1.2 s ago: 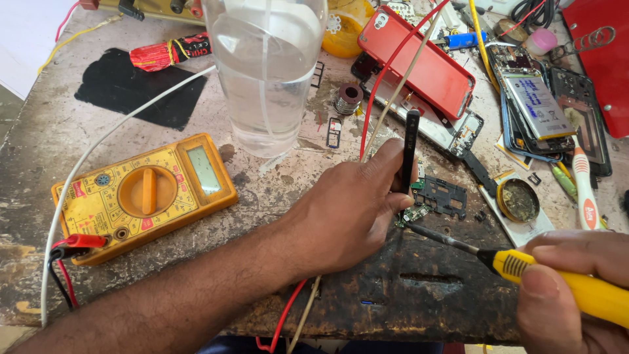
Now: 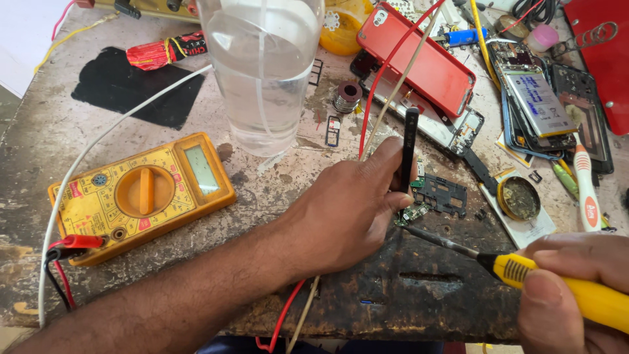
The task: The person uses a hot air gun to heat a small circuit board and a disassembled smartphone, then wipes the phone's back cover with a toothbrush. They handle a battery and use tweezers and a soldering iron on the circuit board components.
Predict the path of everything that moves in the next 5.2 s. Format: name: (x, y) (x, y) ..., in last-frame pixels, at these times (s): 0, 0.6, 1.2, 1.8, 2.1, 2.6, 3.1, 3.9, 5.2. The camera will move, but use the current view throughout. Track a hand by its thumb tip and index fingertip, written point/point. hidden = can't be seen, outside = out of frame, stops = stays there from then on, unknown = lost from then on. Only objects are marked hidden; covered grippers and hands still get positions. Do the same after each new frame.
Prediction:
yellow soldering iron: (531, 274) (529, 275) (625, 266) outside outside outside outside (552, 206) (546, 210)
black tweezers: (408, 157) (408, 157) (409, 156) (419, 206) (419, 215) (418, 211) (387, 177) (395, 176) (394, 178)
left hand: (396, 204)/(398, 165) (400, 203)/(402, 166) (412, 199)/(412, 168) (439, 232)/(442, 212) (439, 232)/(441, 216) (439, 229)/(443, 213) (418, 195)/(410, 181) (418, 185)/(411, 180) (421, 190)/(413, 181)
right hand: (537, 279)/(549, 276) (537, 268)/(550, 268) (590, 250)/(604, 257) (585, 258)/(600, 263) (581, 261)/(599, 264) (580, 260)/(602, 262) (565, 238)/(597, 235) (469, 233)/(549, 214) (469, 236)/(550, 217)

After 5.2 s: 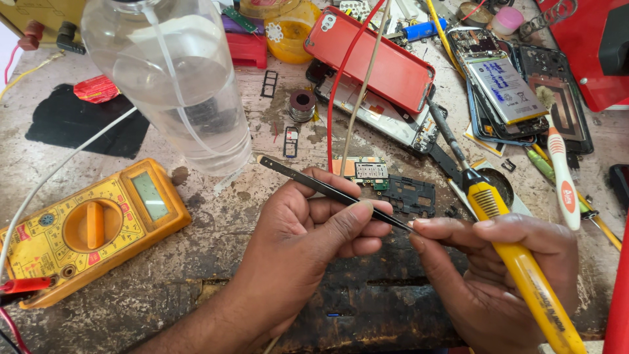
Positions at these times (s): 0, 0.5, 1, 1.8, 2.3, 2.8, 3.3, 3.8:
yellow soldering iron: (492, 212) (497, 210) (497, 208) (430, 201) (459, 199) (446, 203) (497, 198) (519, 194)
black tweezers: (335, 194) (335, 193) (326, 190) (308, 220) (313, 217) (310, 215) (322, 219) (313, 191)
small green circuit board: hidden hidden hidden (368, 219) (372, 229) (371, 231) (404, 221) (420, 209)
left hand: (360, 204)/(357, 194) (359, 204)/(356, 194) (355, 203)/(348, 186) (336, 236)/(338, 210) (338, 232)/(339, 209) (338, 228)/(338, 208) (342, 230)/(340, 207) (338, 216)/(340, 193)
right hand: (423, 245)/(495, 220) (424, 244)/(501, 219) (427, 237)/(499, 219) (396, 227)/(414, 198) (403, 241)/(442, 204) (394, 249)/(434, 209) (429, 243)/(484, 199) (439, 236)/(509, 200)

